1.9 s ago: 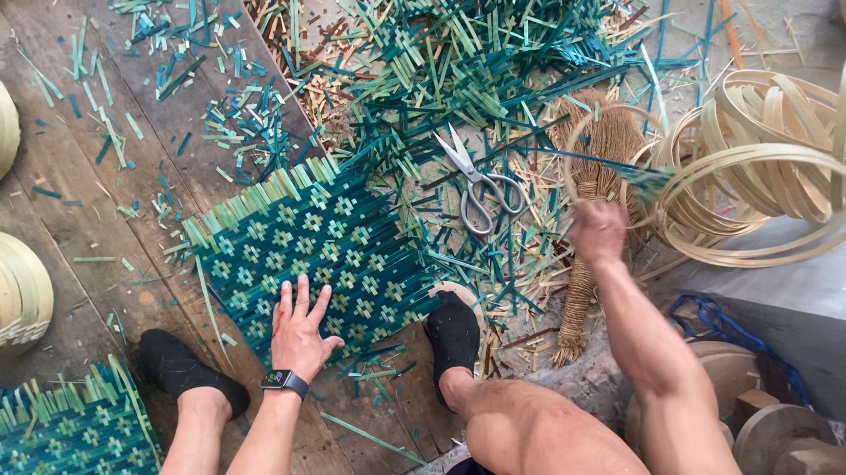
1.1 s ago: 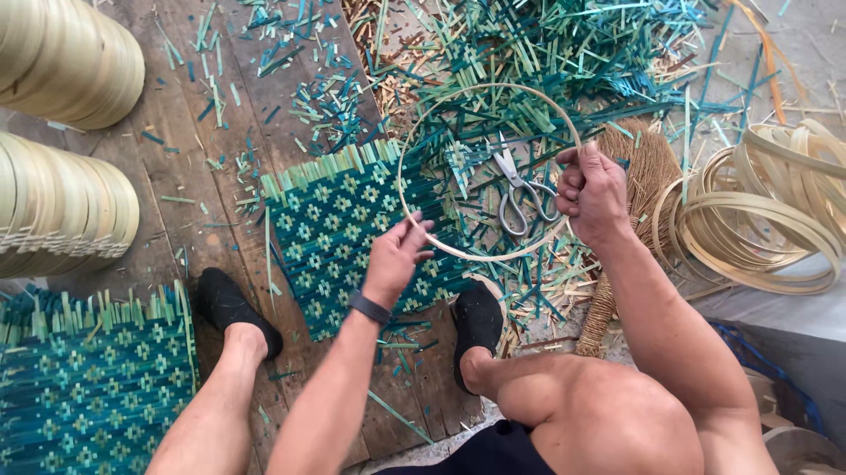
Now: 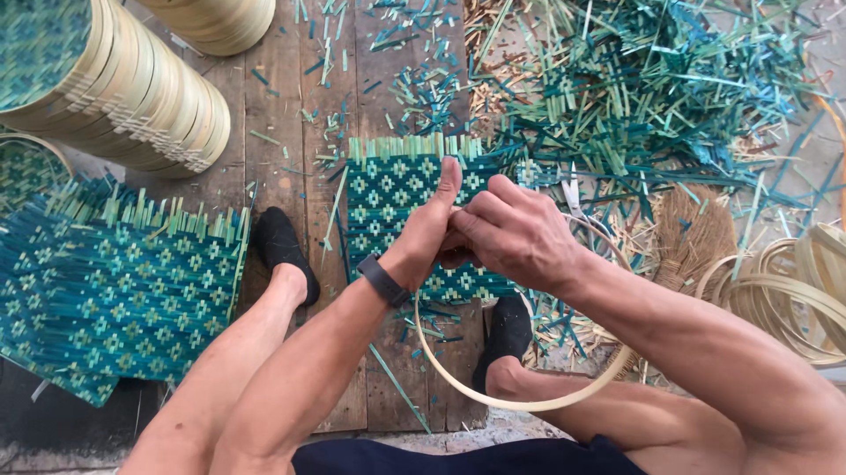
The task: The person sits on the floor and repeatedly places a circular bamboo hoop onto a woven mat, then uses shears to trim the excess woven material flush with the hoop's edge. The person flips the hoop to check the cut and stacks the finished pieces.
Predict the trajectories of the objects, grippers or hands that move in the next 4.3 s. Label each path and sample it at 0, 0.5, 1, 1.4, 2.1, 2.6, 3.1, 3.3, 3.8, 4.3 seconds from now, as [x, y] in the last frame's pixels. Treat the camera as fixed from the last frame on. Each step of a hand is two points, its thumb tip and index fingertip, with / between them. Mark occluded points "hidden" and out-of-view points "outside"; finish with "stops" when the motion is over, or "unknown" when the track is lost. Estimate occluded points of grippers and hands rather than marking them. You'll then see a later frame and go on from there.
bamboo hoop: [524, 310] [495, 284] [446, 231] [444, 233] [421, 218] [416, 226] [415, 227] [417, 227] [419, 224] [419, 218]
left hand: [442, 161]/[460, 235] [415, 185]/[429, 224] [366, 172]/[372, 198] [358, 180]/[354, 210] [355, 212]/[353, 208] [358, 230]/[350, 225] [357, 233]/[352, 226] [357, 234]/[352, 226] [361, 233]/[356, 226] [401, 174]/[396, 162]
right hand: [472, 243]/[453, 219] [444, 219]/[454, 188] [524, 167]/[510, 193] [518, 163]/[525, 195] [478, 201]/[481, 194] [472, 214]/[476, 205] [471, 215]/[476, 207] [473, 213]/[478, 207] [475, 216]/[481, 207] [412, 282]/[395, 223]

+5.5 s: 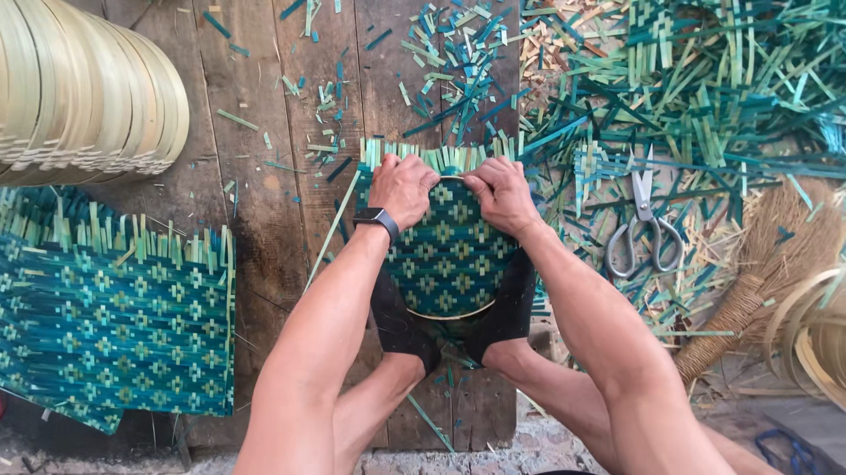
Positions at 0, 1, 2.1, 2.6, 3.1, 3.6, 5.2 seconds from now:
bamboo hoop: [452, 247] [450, 244] [451, 260] [443, 244] [445, 258] [459, 252] [522, 310]
teal patterned woven mat: [451, 237] [448, 239] [450, 255] [443, 241] [445, 255] [456, 260] [534, 318]
round wooden mold with two handles: hidden hidden hidden hidden hidden [458, 248] [524, 309]
left hand: [435, 177]/[434, 182] [422, 182]/[411, 175] [384, 231]/[381, 237] [351, 272]/[341, 265] [371, 241]/[375, 234] [364, 256]/[376, 255] [574, 147]/[600, 56]
right hand: [468, 177]/[465, 174] [429, 174]/[437, 178] [416, 194]/[444, 189] [665, 303]/[685, 285] [506, 252]/[518, 248] [565, 236]/[550, 237] [613, 250]/[634, 238]

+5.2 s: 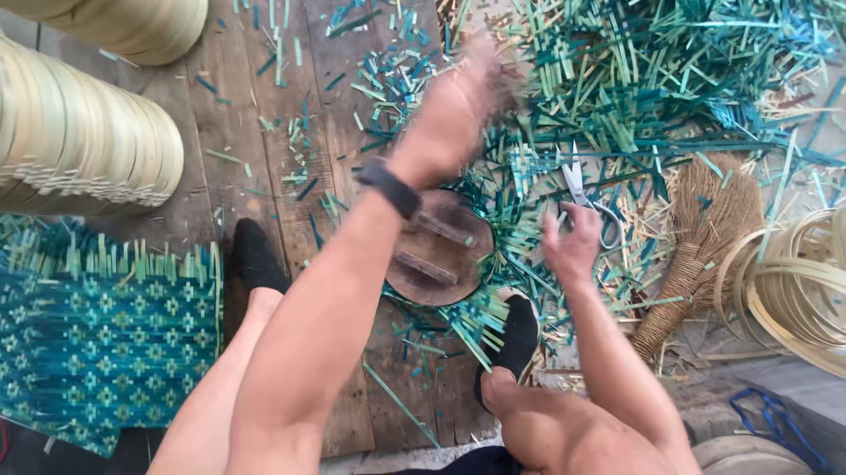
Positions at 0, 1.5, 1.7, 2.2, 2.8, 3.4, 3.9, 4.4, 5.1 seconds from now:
bamboo hoop: [436, 248] [433, 240] [431, 244] [432, 249] [427, 258] [425, 260] stops
teal patterned woven mat: [447, 253] [430, 241] [427, 245] [426, 249] [421, 254] [418, 251] [416, 250] [420, 253] [421, 255]
metal shears: [580, 202] [501, 215] [518, 223] [498, 215] [502, 219] [502, 219] [503, 222] [484, 224] [491, 226]
round wooden mold with two handles: [438, 247] [433, 240] [431, 242] [432, 248] [427, 258] [425, 259] stops
left hand: [448, 111]/[452, 45] [459, 260]/[399, 219] [458, 268]/[404, 216] [450, 279]/[415, 215] [431, 295]/[434, 222] [421, 292]/[455, 239] [460, 266]/[405, 237] [456, 274]/[421, 246] [448, 292]/[428, 240]
right hand: [547, 222]/[563, 209] [518, 235]/[533, 219] [524, 235]/[539, 220] [510, 232]/[532, 218] [513, 225]/[518, 210] [515, 227]/[526, 209] [512, 235]/[526, 214] [502, 235]/[518, 212] [511, 237]/[514, 213]

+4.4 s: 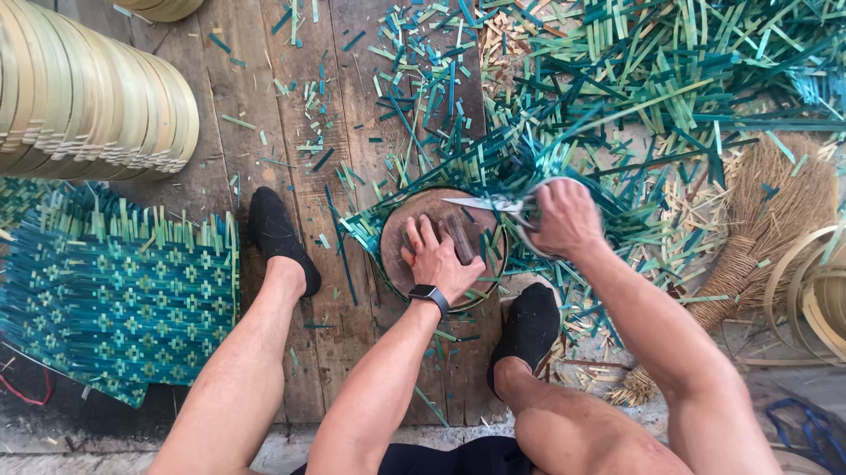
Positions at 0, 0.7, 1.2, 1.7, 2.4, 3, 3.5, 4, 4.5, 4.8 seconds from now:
metal shears: [513, 207] [521, 210] [527, 207] [527, 208] [510, 199] [517, 209] [508, 205] [633, 219] [678, 161] [679, 153]
left hand: [479, 262]/[443, 229] [469, 280]/[450, 223] [462, 273]/[421, 212] [445, 290]/[441, 217] [436, 296]/[464, 231] [459, 286]/[448, 228] [467, 272]/[428, 223] [469, 82]/[452, 55] [409, 150]/[396, 141] [493, 120]/[481, 80]
right hand: [531, 221]/[552, 197] [541, 223]/[547, 197] [537, 220]/[544, 212] [540, 226]/[549, 212] [526, 219]/[534, 204] [525, 223]/[541, 198] [531, 212]/[535, 196] [611, 232]/[625, 240] [658, 177]/[690, 188] [646, 181]/[683, 197]

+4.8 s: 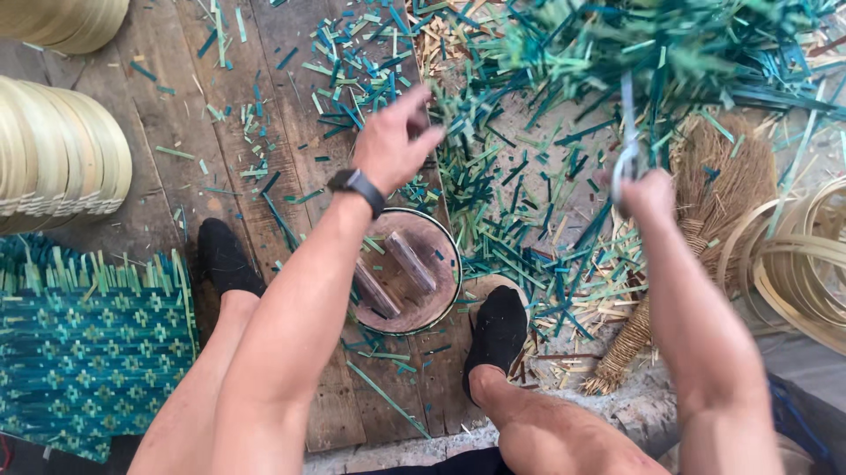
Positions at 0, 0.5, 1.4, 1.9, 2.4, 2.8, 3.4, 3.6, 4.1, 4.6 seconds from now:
bamboo hoop: [399, 272] [406, 275] [405, 273] [406, 257] [400, 274] [389, 263] [369, 258] [366, 238] outside outside
teal patterned woven mat: hidden hidden hidden hidden hidden [381, 258] [379, 249] [381, 225] outside outside
metal shears: [629, 148] [544, 204] stops
round wooden mold with two handles: [399, 272] [406, 276] [406, 271] [407, 256] [402, 273] [408, 281] [546, 242] [548, 240] [555, 245] [554, 248]
left hand: [436, 137]/[420, 95] [415, 219]/[413, 208] [355, 253]/[346, 252] [389, 304]/[387, 307] [344, 253]/[358, 259] [342, 261]/[347, 255] [431, 310]/[414, 276] [390, 304]/[396, 279] outside outside
right hand: [600, 178]/[637, 190] [459, 258]/[465, 256] [467, 263]/[472, 261] [468, 266]/[474, 267] [392, 296]/[432, 222] [422, 291]/[452, 223] [533, 240]/[588, 198] [533, 239]/[589, 199] [538, 240]/[597, 208] [540, 238]/[598, 206]

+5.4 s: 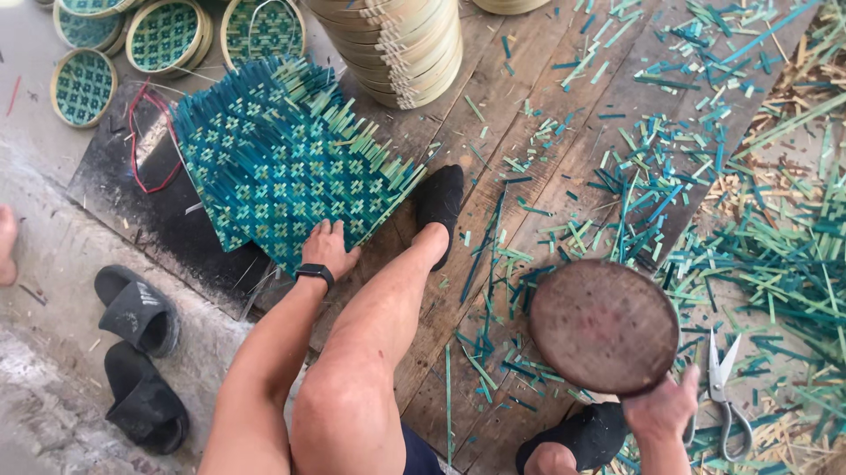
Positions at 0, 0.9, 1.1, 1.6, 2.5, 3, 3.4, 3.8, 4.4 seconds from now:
round wooden mold with two handles: [604, 326] [566, 302] [566, 302] [566, 302] [566, 302] [566, 302] [566, 302] hidden hidden
teal patterned woven mat: [321, 185] [199, 111] [241, 101] [305, 188] [528, 126] [577, 177] [610, 182] [622, 300] [594, 302]
left hand: [359, 250]/[337, 217] [53, 92]/[63, 72] [162, 179]/[170, 168] [341, 272]/[313, 231] [329, 169]/[340, 148] [513, 81]/[526, 59] [523, 102]/[536, 76] [553, 366]/[579, 363] [507, 276]/[502, 267]
right hand: [684, 356]/[646, 327] [650, 387]/[649, 393] [633, 386]/[633, 392] [676, 418]/[691, 425] [653, 399]/[652, 392] [630, 402]/[625, 397] [640, 402]/[632, 397] [697, 385]/[685, 371] [646, 370]/[642, 359]

